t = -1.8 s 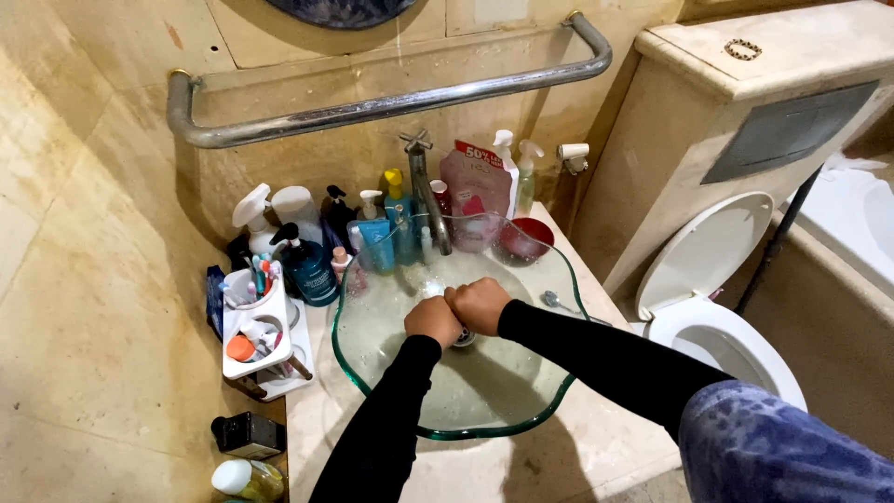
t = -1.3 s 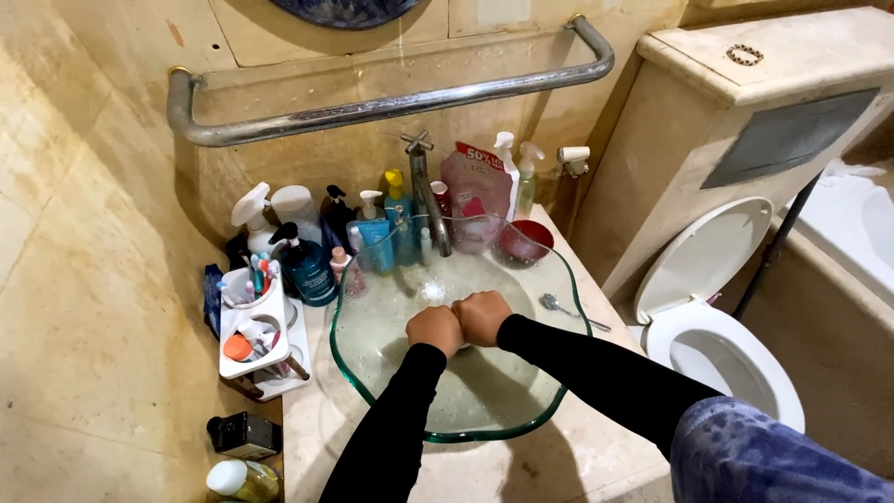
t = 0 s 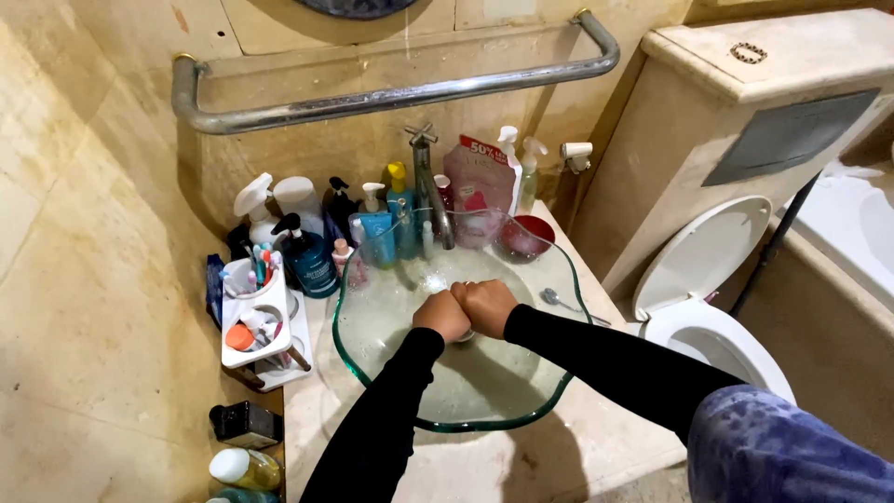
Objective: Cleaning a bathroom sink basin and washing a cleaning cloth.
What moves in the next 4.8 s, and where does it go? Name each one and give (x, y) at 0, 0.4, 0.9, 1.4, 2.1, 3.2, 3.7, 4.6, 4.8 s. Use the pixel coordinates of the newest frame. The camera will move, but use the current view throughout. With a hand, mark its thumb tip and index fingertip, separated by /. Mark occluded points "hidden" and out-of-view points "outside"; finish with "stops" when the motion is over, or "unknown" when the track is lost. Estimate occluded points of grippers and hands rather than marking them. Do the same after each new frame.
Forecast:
beige cleaning cloth: (462, 314) (468, 325) (471, 327) (471, 321) (484, 288) (495, 274) (502, 283) (609, 256) (576, 268)
left hand: (463, 320)/(457, 309) (461, 332)/(458, 328) (463, 329)/(458, 331) (467, 325)/(462, 328) (474, 275)/(470, 272) (467, 266)/(471, 274) (461, 261)/(468, 258) (477, 291)/(473, 288) (454, 319)/(450, 318)
right hand: (465, 311)/(463, 296) (470, 326)/(467, 309) (471, 334)/(471, 320) (471, 333)/(472, 318) (496, 277)/(492, 271) (507, 266)/(493, 250) (542, 287)/(520, 269) (632, 243)/(630, 253) (592, 256)/(572, 267)

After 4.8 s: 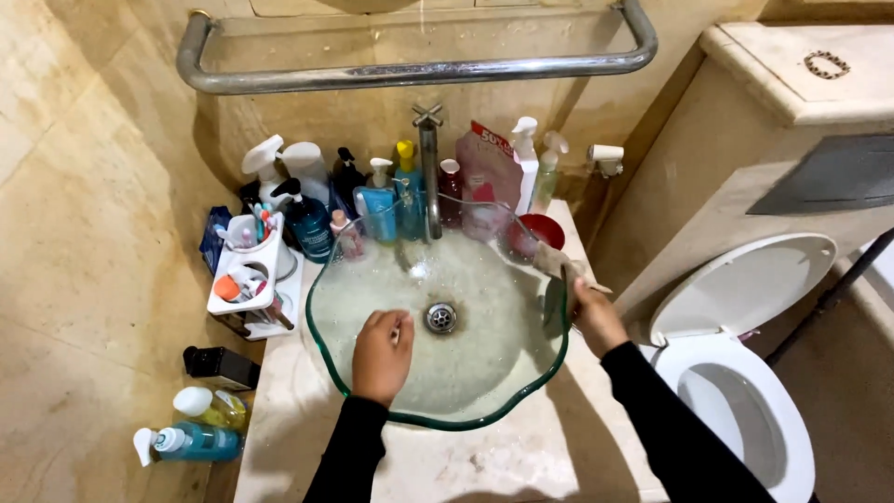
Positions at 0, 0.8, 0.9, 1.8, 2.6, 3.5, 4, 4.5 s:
beige cleaning cloth: (562, 286) (508, 264) (503, 257) (358, 248) (307, 296) (301, 379) (336, 283) (366, 368)
left hand: (409, 318)/(407, 316) (394, 337)/(396, 336) (393, 337)/(395, 336) (315, 340)/(313, 317) (263, 358)/(266, 331) (278, 412)/(296, 392) (307, 288)/(333, 280) (336, 374)/(367, 361)
right hand: (579, 277)/(559, 284) (531, 302)/(522, 287) (526, 290)/(512, 269) (334, 280)/(349, 251) (300, 335)/(298, 330) (302, 343)/(304, 321) (443, 387)/(448, 378) (447, 376)/(450, 373)

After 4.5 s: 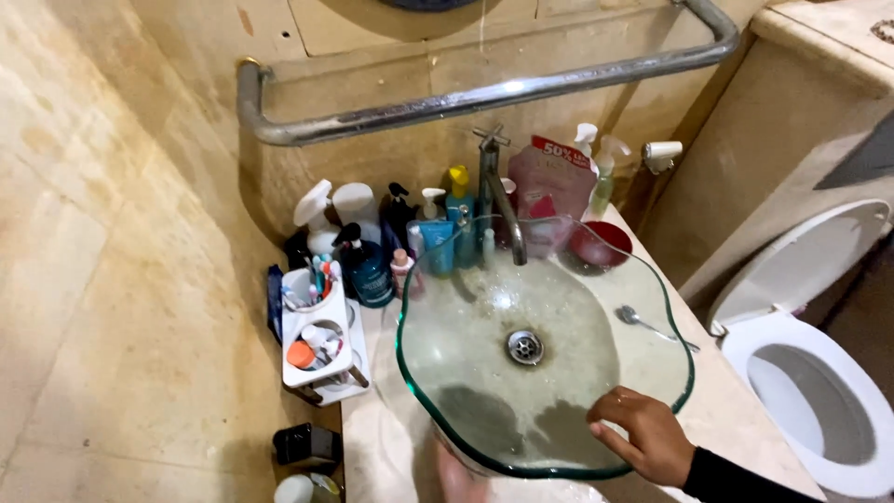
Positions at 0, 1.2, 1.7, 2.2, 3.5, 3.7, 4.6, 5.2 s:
beige cleaning cloth: (475, 422) (436, 316) (398, 340) (432, 368) (494, 420) (506, 427) (538, 465) (516, 447)
small pink bottle: (407, 274) (407, 274) (366, 299) (364, 321) stops
left hand: (445, 434)/(473, 413) (394, 353)/(413, 341) (377, 357)/(398, 338) (412, 384)/(414, 366) (472, 429)/(488, 410) (479, 434)/(502, 413) (509, 464)/(540, 452) (443, 447)/(422, 427)
right hand: (593, 423)/(589, 418) (589, 430)/(587, 424) (587, 433)/(584, 427) (588, 430)/(587, 425) (580, 430)/(584, 431) (578, 428)/(581, 429) (583, 473)/(556, 478) (582, 424)/(550, 411)

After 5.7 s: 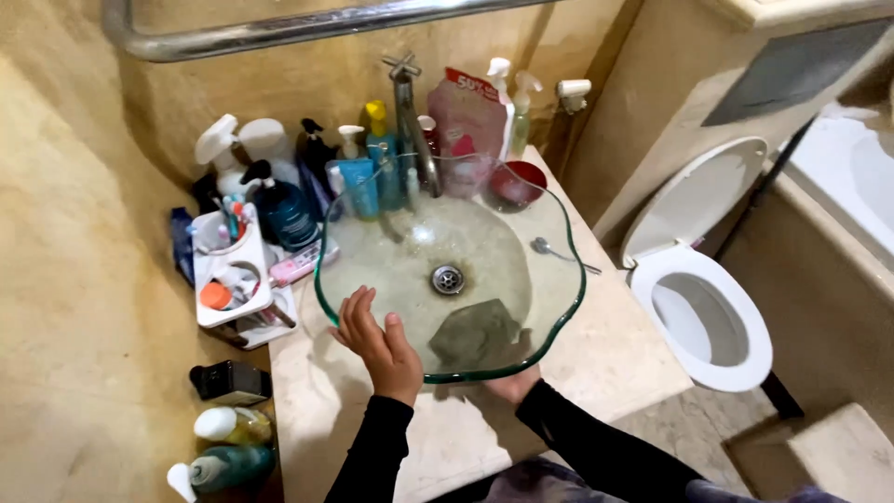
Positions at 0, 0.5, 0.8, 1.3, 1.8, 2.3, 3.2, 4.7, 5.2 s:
beige cleaning cloth: (475, 337) (491, 370) (524, 356) (521, 333) (526, 289) (549, 246) (534, 270) (496, 200) (487, 218)
left hand: (398, 318)/(379, 294) (405, 310)/(385, 290) (406, 313)/(387, 290) (409, 306)/(392, 287) (414, 308)/(393, 290) (412, 312)/(391, 291) (416, 309)/(389, 288) (423, 306)/(401, 288) (427, 307)/(403, 289)
right hand: (531, 330)/(494, 321) (555, 342)/(513, 343) (590, 325)/(531, 327) (589, 302)/(538, 303) (560, 261)/(518, 253) (580, 231)/(559, 229) (556, 233)/(529, 245) (528, 153)/(497, 173) (513, 167)/(482, 200)

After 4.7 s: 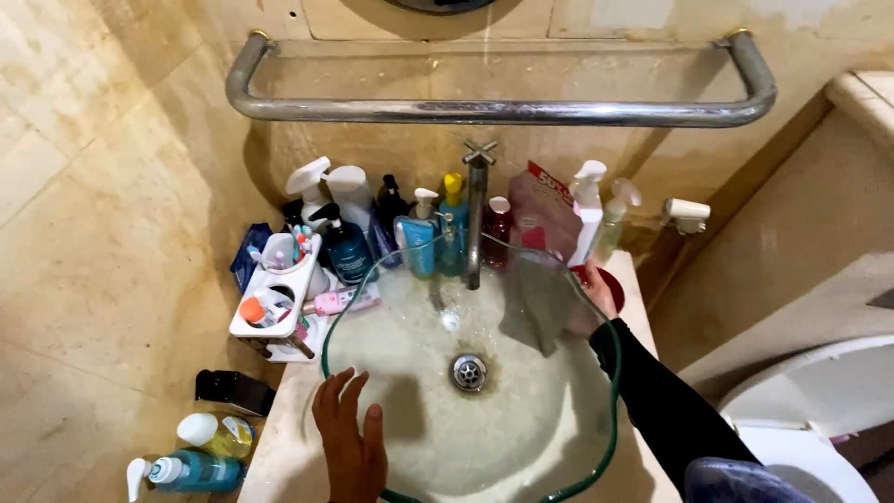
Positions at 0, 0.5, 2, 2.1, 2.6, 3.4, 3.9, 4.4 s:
beige cleaning cloth: (536, 300) (525, 314) (506, 263) (509, 265) (510, 260) (373, 383) (334, 330) (369, 352)
left hand: (374, 406)/(363, 377) (377, 409)/(362, 380) (371, 412)/(360, 391) (370, 413)/(359, 392) (369, 413)/(359, 390) (327, 397)/(338, 389) (314, 374)/(327, 354) (326, 338)/(351, 334)
right hand: (589, 261)/(545, 272) (571, 270)/(527, 292) (484, 232)/(482, 223) (492, 234)/(488, 228) (501, 282)/(495, 252) (357, 414)/(363, 404) (338, 314)/(344, 327) (447, 440)/(451, 434)

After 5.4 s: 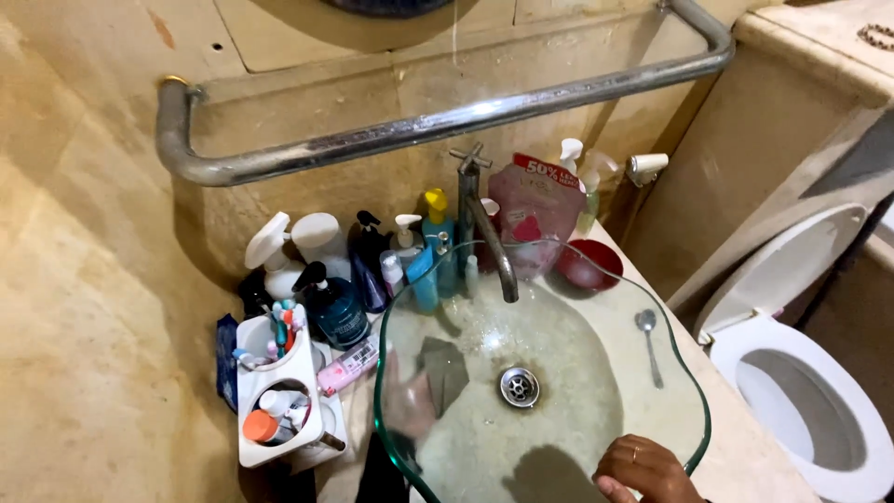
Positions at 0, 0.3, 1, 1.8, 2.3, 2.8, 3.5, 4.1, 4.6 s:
beige cleaning cloth: (440, 372) (403, 336) (384, 474) (510, 334) (499, 356) (518, 384) (519, 390) (524, 401) (531, 388)
left hand: (395, 312)/(438, 312) (349, 328)/(395, 311) (405, 481)/(402, 472) (505, 373)/(472, 339) (514, 360)/(511, 358) (519, 387)/(506, 372) (506, 383)/(501, 381) (530, 407)/(523, 398) (534, 394)/(522, 382)
right hand: (597, 475)/(607, 478) (591, 476)/(602, 480) (571, 492)/(564, 466) (531, 309)/(522, 300) (572, 383)/(544, 368) (524, 394)/(515, 365) (521, 402)/(526, 390) (544, 401)/(520, 372) (540, 386)/(530, 365)

